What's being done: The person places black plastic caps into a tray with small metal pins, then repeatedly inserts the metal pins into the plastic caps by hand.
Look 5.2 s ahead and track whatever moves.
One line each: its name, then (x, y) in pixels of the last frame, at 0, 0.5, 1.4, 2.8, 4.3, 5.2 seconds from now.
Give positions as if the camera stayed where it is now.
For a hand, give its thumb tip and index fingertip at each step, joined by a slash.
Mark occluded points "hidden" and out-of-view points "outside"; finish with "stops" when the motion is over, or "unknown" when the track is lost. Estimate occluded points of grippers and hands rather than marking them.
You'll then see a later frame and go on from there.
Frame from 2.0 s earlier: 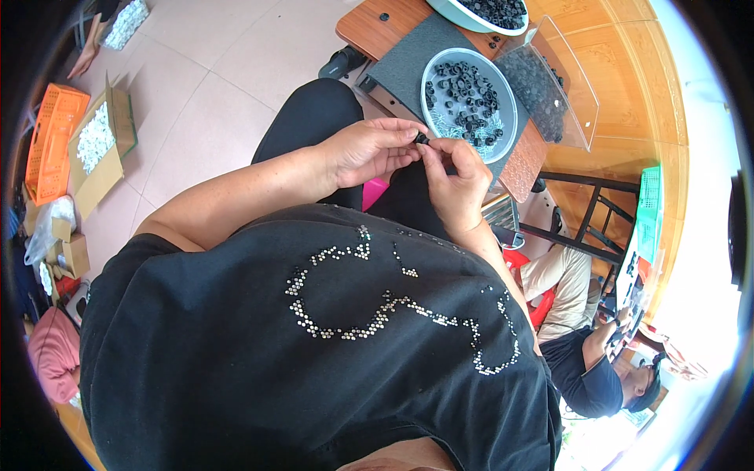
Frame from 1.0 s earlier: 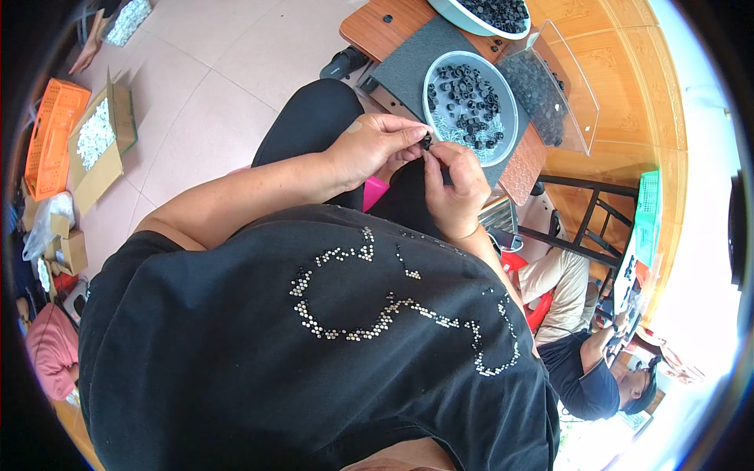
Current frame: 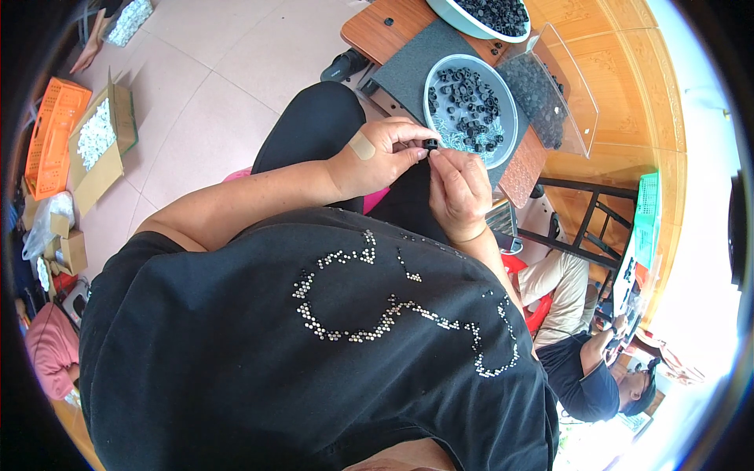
black plastic cap: (430, 145) (430, 147) (428, 146) (429, 148) (412, 150) (425, 158)
left hand: (425, 150)/(441, 136) (424, 154)/(439, 138) (424, 152)/(435, 139) (426, 149)/(438, 142) (416, 153)/(422, 152) (431, 171)/(446, 165)
right hand: (440, 163)/(440, 151) (441, 165)/(441, 154) (439, 160)/(443, 154) (435, 157)/(443, 136) (422, 150)/(418, 146) (419, 162)/(416, 145)

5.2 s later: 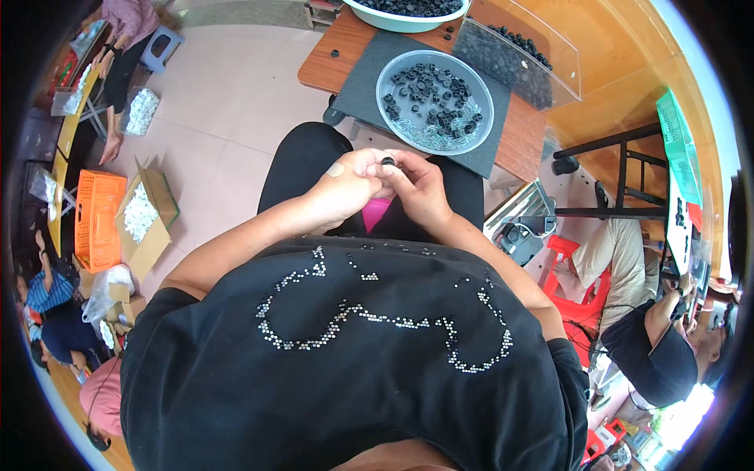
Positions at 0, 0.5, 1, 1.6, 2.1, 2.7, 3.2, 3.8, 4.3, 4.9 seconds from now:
black plastic cap: (388, 162) (398, 163) (528, 51) hidden hidden hidden hidden hidden hidden hidden
small black plastic insert: hidden hidden hidden (456, 110) (367, 158) (372, 149) (370, 140) (381, 144) (381, 148) (378, 155)
small metal pin: hidden hidden hidden hidden hidden hidden (382, 140) (386, 147) (384, 156) (383, 157)
left hand: (392, 172)/(409, 162) (390, 165)/(408, 143) (360, 165)/(372, 156) (364, 161)/(375, 155) (366, 146)/(378, 150) (364, 143)/(374, 141) (363, 133)/(371, 134) (373, 138)/(381, 139) (372, 142)/(382, 145) (373, 142)/(384, 151)
right hand: (385, 168)/(379, 154) (405, 170)/(408, 147) (523, 56)/(525, 53) (449, 107)/(453, 103) (401, 132)/(401, 129) (437, 106)/(437, 110) (389, 139)/(386, 135) (391, 145)/(389, 132) (389, 149)/(391, 144) (384, 155)/(386, 147)

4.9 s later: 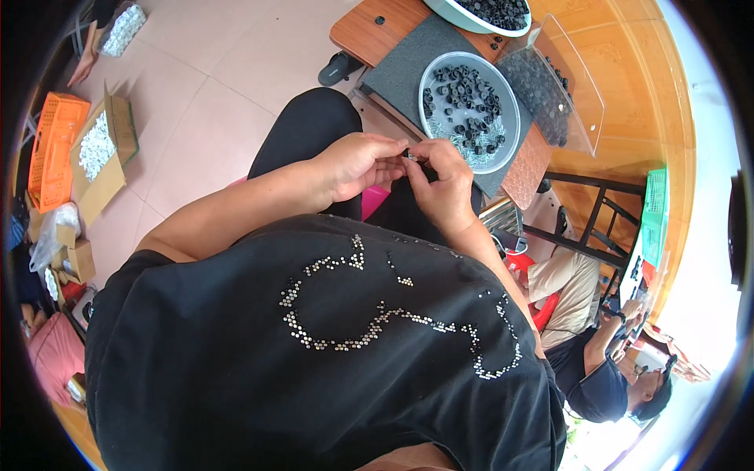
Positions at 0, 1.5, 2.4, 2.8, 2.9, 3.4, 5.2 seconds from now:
small black plastic insert: (406, 153) (422, 155) (444, 152) (433, 163) (430, 162) stops
small metal pin: (412, 158) hidden (433, 155) (427, 156) (426, 156) hidden hidden
left hand: (405, 137)/(413, 150) (408, 144)/(417, 147) (400, 147)/(409, 140) (408, 145)/(424, 139) stops
right hand: (414, 155)/(419, 149) (420, 159)/(421, 143) (442, 154)/(446, 146) (434, 163)/(439, 148) (432, 166)/(437, 152) stops

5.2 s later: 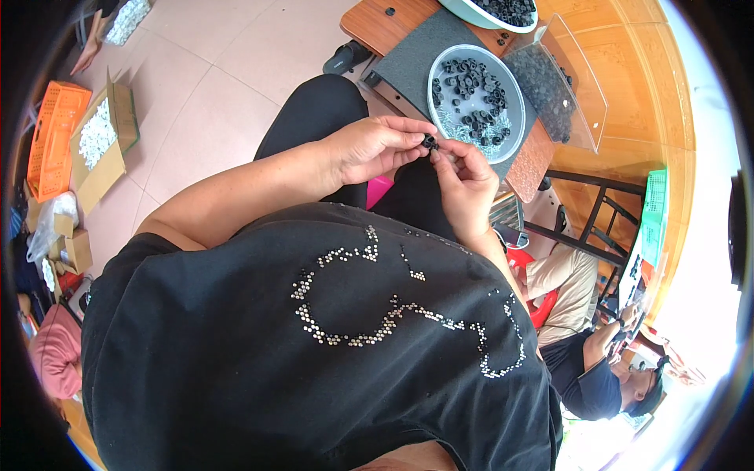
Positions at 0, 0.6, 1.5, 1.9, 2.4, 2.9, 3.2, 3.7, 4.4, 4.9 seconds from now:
black plastic cap: (429, 141) (428, 139) (435, 143) (438, 145) (434, 147) (427, 154) (421, 155) hidden hidden hidden
small black plastic insert: hidden hidden hidden hidden hidden hidden hidden hidden (465, 103) (413, 137)
left hand: (422, 132)/(436, 127) (420, 129)/(436, 125) (429, 131)/(443, 128) (434, 136)/(448, 134) (435, 149)/(449, 139) (425, 153)/(442, 145) (418, 153)/(434, 141) (407, 142)/(426, 113) (408, 134)/(415, 129) (412, 131)/(416, 133)
right hand: (439, 153)/(443, 142) (443, 153)/(450, 142) (443, 152)/(450, 146) (444, 155)/(447, 150) (443, 158)/(449, 148) (432, 163)/(435, 145) (424, 160)/(426, 150) (484, 123)/(486, 119) (463, 107)/(469, 103) (463, 123)/(462, 120)

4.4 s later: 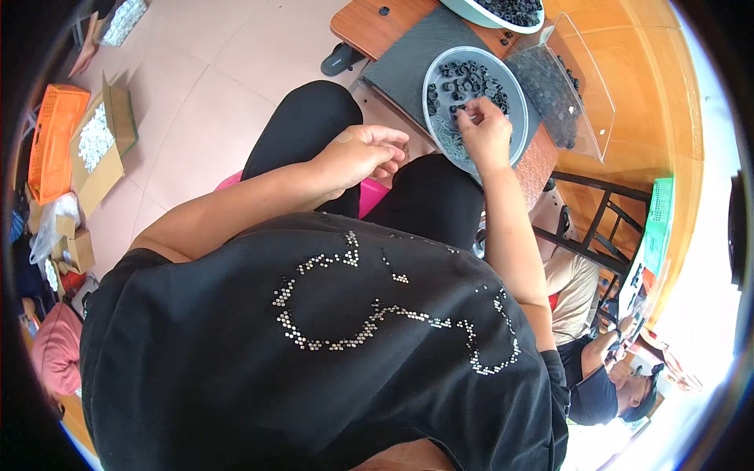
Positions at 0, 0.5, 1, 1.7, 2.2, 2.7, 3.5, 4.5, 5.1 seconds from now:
black plastic cap: hidden hidden hidden hidden hidden hidden (434, 121) (404, 150) (418, 157)
small black plastic insert: (462, 108) (404, 148) (408, 149) (414, 152) hidden hidden (411, 127) (440, 159) (438, 160)
small metal pin: hidden hidden hidden (419, 156) (415, 161) (416, 148) (418, 125) (433, 154) (431, 158)
left hand: (399, 146)/(408, 139) (403, 143)/(407, 143) (400, 139)/(404, 136) (408, 141)/(415, 143) (413, 157)/(416, 156) (414, 156)/(420, 155) (401, 122)/(416, 123) (405, 135)/(425, 137) (411, 142)/(430, 142)
right hand: (460, 113)/(466, 107) (459, 131)/(458, 127) (456, 127)/(457, 125) (429, 158)/(427, 150) (428, 167)/(425, 161) (423, 161)/(422, 156) (440, 123)/(440, 116) (440, 160)/(447, 152) (438, 166)/(445, 154)

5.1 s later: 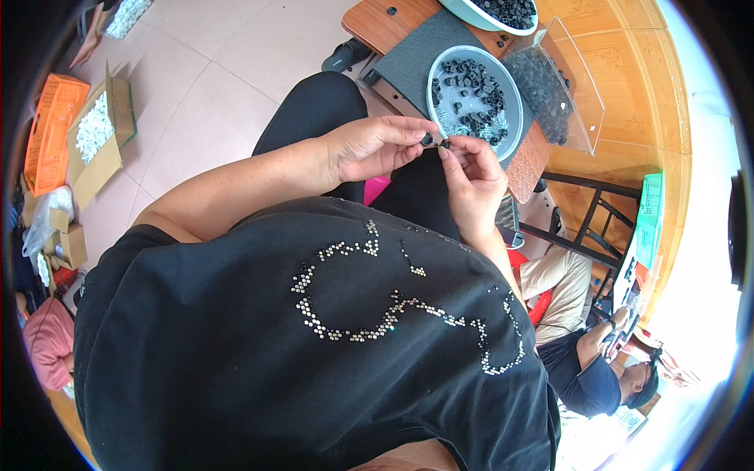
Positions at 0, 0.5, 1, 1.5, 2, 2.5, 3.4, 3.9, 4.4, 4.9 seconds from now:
left hand: (422, 125)/(438, 127) (424, 130)/(441, 127) (427, 133)/(440, 128) (428, 134)/(441, 129) (432, 133)/(442, 139) (433, 144)/(440, 146) (433, 141)/(448, 129) (430, 143)/(443, 136) (427, 140)/(441, 137) (424, 135)/(442, 125)
right hand: (445, 149)/(451, 138) (444, 151)/(451, 139) (442, 153)/(450, 142) (446, 152)/(452, 146) (444, 157)/(447, 150) (442, 157)/(443, 148) (446, 147)/(449, 140) (443, 144)/(452, 135) (432, 148)/(440, 126) (429, 139)/(437, 119)

